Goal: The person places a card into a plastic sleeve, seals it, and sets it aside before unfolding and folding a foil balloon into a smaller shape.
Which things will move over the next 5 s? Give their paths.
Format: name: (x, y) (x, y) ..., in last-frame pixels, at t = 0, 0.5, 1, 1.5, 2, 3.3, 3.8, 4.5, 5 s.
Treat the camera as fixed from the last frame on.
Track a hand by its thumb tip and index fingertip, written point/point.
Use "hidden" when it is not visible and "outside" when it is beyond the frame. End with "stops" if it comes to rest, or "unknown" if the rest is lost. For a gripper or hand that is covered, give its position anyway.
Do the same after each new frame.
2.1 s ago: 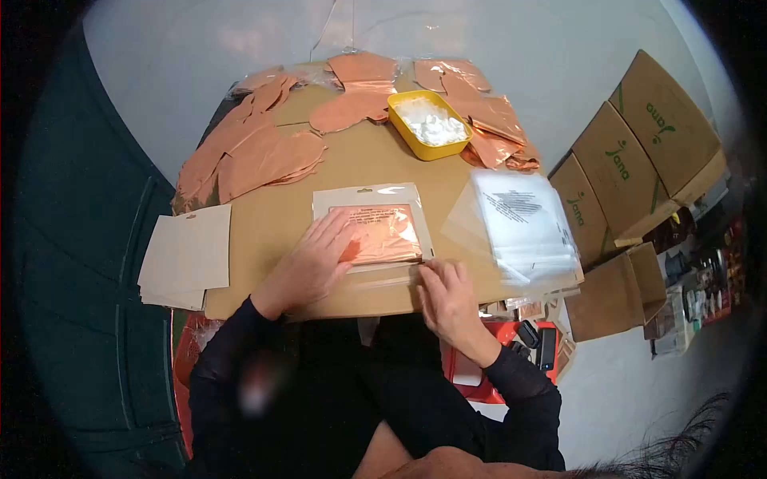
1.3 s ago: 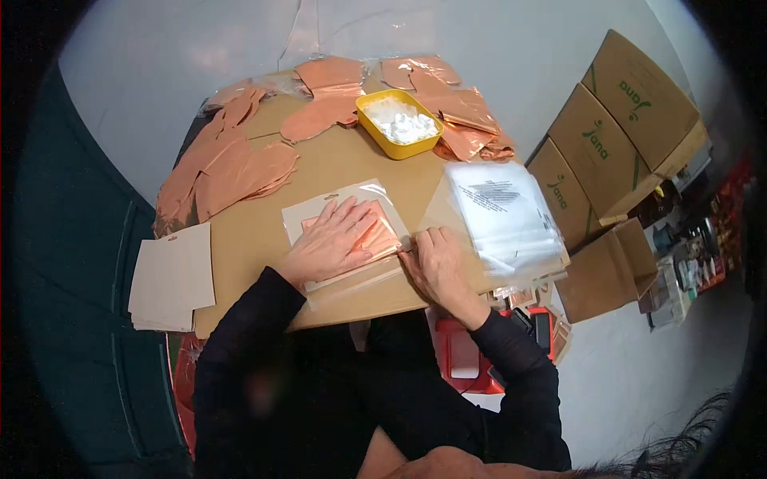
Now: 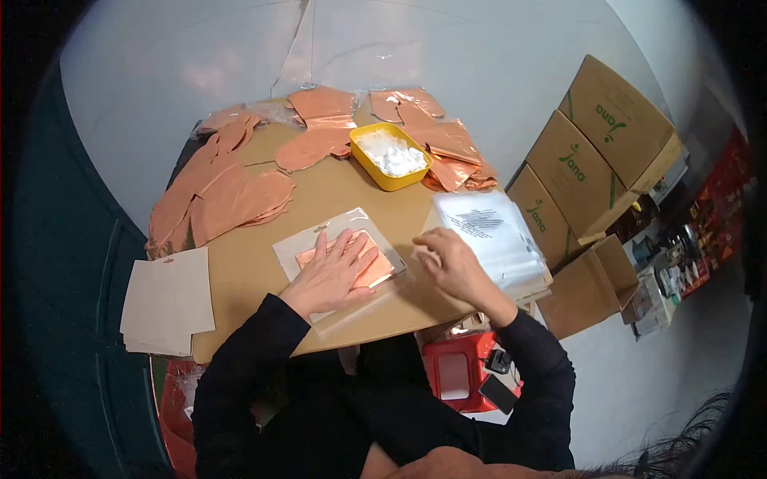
left hand: (369, 292)/(372, 250) (371, 300)/(372, 254) (372, 298)/(373, 253) (321, 234)/(331, 216) (344, 252)/(344, 238) (373, 291)/(375, 257) (370, 289)/(376, 264) (379, 285)/(390, 261) (379, 287)/(389, 255)
right hand: (426, 257)/(419, 242) (411, 161)/(410, 162) (359, 140)/(368, 138) (388, 129)/(395, 130) (455, 254)/(448, 249) (426, 302)/(424, 290) (414, 300)/(413, 290) (422, 289)/(411, 277) (431, 288)/(427, 282)

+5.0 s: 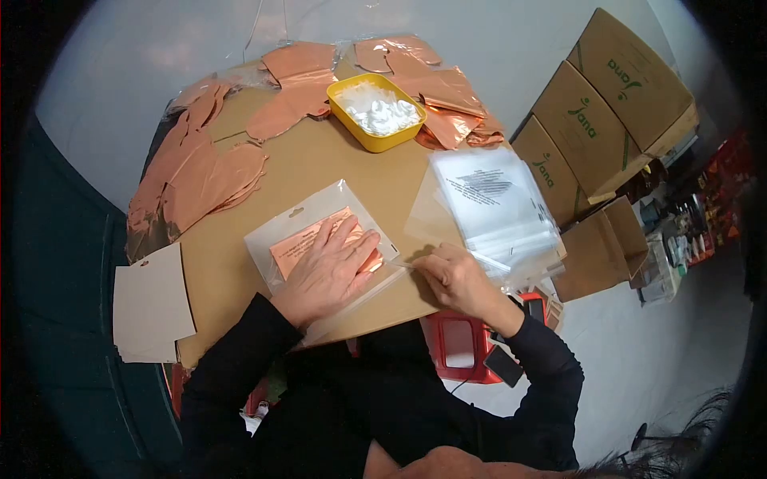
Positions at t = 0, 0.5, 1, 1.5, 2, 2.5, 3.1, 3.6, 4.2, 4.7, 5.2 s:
clear plastic sleeve with card and folded copper foil: (322, 247) (322, 249) (325, 244) (325, 247) (321, 247) (324, 246) (320, 244) (324, 254) (329, 324) (336, 345) (317, 357)
left hand: (365, 274)/(375, 236) (366, 277)/(373, 236) (371, 284)/(374, 247) (374, 289)/(373, 246) (374, 289)/(371, 244) (373, 289)/(372, 246) (376, 285)/(372, 245) (370, 284)/(371, 246) (369, 317)/(359, 301) (354, 284)/(346, 266) (325, 293)/(312, 293)
right hand: (426, 273)/(422, 266) (423, 263)/(426, 260) (425, 258)/(426, 253) (406, 291)/(417, 288) (403, 274)/(412, 269) (396, 257)/(417, 261) (390, 282)/(381, 253) (404, 286)/(400, 274) (381, 346)/(368, 362) (369, 349)/(358, 350) (375, 332)/(373, 338)

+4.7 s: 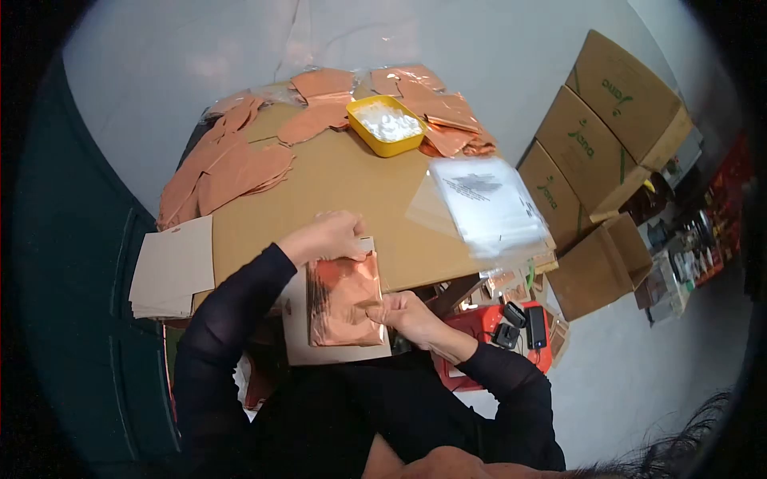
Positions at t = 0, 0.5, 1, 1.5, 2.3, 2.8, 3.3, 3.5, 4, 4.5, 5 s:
clear plastic sleeve with card and folded copper foil: (339, 301) (325, 284) (338, 287) (346, 290) (335, 278) (336, 298) (336, 301) (336, 304) (338, 306) (338, 304) (368, 308)
left hand: (359, 253)/(354, 238) (335, 237)/(325, 235) (354, 237)/(371, 205) (364, 243)/(380, 217) (280, 236)/(280, 219) (284, 261)/(287, 239) (280, 270)/(277, 253) (281, 272)/(277, 262) (280, 271)/(275, 256) (275, 260)/(280, 235) (296, 252)/(303, 228)
right hand: (368, 309)/(359, 312) (373, 275)/(371, 285) (374, 217)/(374, 202) (380, 209)/(384, 207) (515, 174)/(515, 192) (388, 252)/(363, 238) (396, 251)/(386, 257) (402, 258)/(391, 265) (431, 251)/(431, 268) (392, 262)/(401, 277) (421, 268)/(436, 285)

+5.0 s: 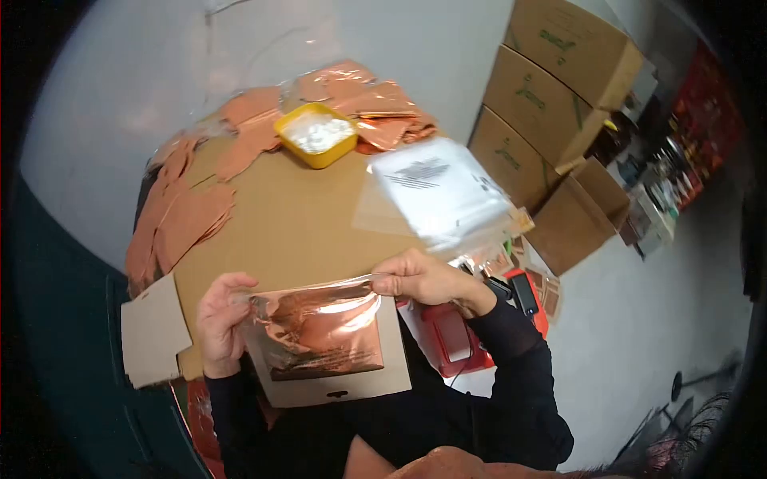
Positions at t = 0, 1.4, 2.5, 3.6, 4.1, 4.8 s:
copper foil letter A balloon: (177, 212) (177, 212) (177, 212) (178, 215) (177, 212) (129, 173)
left hand: (243, 301)/(244, 275) (343, 320)/(346, 282) (114, 354)/(111, 354) (183, 238)/(179, 244) (185, 234)/(184, 237) (99, 170)/(100, 164)
right hand: (371, 285)/(392, 297) (436, 268)/(383, 277) (245, 253)/(246, 269) (245, 266)/(249, 281) (219, 254)/(216, 235) (228, 247)/(226, 220)

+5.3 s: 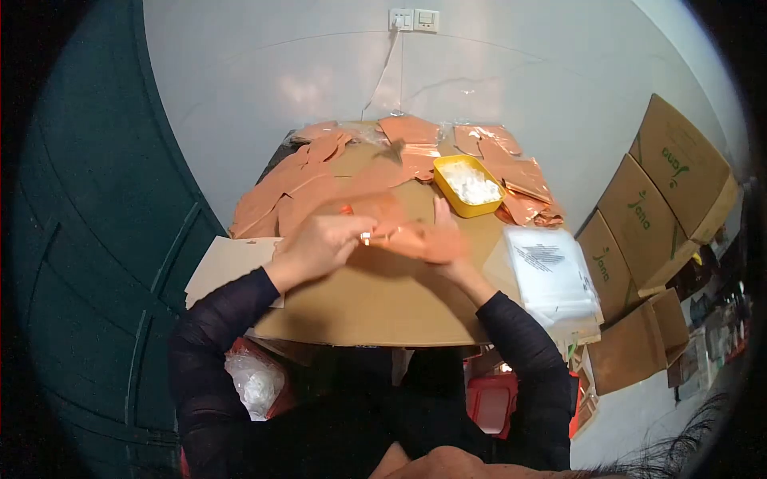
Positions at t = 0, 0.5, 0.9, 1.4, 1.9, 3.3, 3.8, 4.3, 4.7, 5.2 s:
copper foil letter A balloon: (378, 224) (380, 263) (399, 270) (426, 280) (437, 280) (401, 252) (386, 244) stops
left hand: (354, 237)/(368, 227) (343, 297)/(351, 300) (345, 316)/(362, 289) (384, 331)/(403, 298) (397, 322)/(381, 283) (358, 154)/(365, 157) (352, 172)/(359, 172) (356, 172)/(363, 172) (371, 171)/(374, 171) (375, 172)/(378, 176)
right hand: (415, 243)/(431, 203) (426, 318)/(426, 309) (469, 299)/(493, 276) (509, 301)/(523, 294) (462, 316)/(462, 289) (401, 206)/(399, 201) (383, 191)/(389, 190) (385, 177)/(387, 177) (388, 178)/(391, 182) (385, 169)/(393, 174)

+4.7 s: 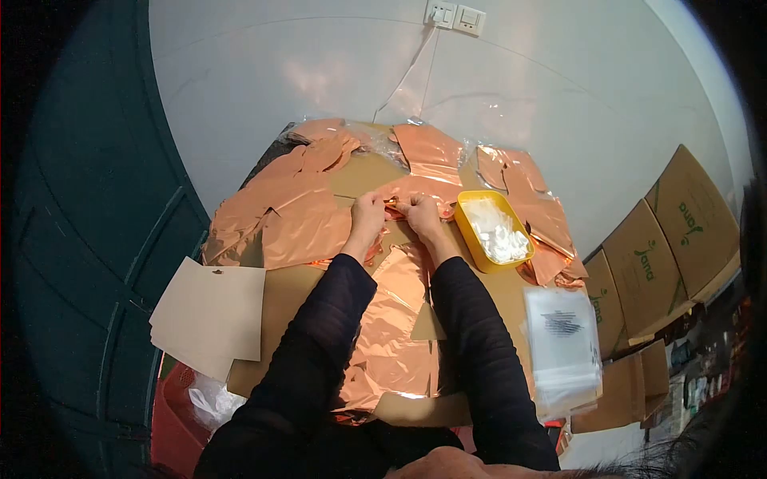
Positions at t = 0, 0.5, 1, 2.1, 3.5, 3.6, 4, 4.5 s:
copper foil letter balloon: (428, 178) (428, 177) (428, 176) (429, 179) (432, 159) (439, 152) (415, 204) (411, 264)
left hand: (381, 197)/(384, 196) (385, 198)/(388, 202) (384, 202)/(384, 200) (386, 204)/(386, 199) (384, 205)/(388, 204) (385, 202)/(390, 202) (380, 185)/(399, 195) (391, 203)/(390, 202)
right hand: (399, 204)/(401, 209) (398, 196)/(407, 205) (398, 205)/(394, 205) (393, 205)/(403, 212) (463, 131)/(464, 133) (473, 126)/(475, 125) (419, 249)/(418, 240) (420, 341)/(424, 331)

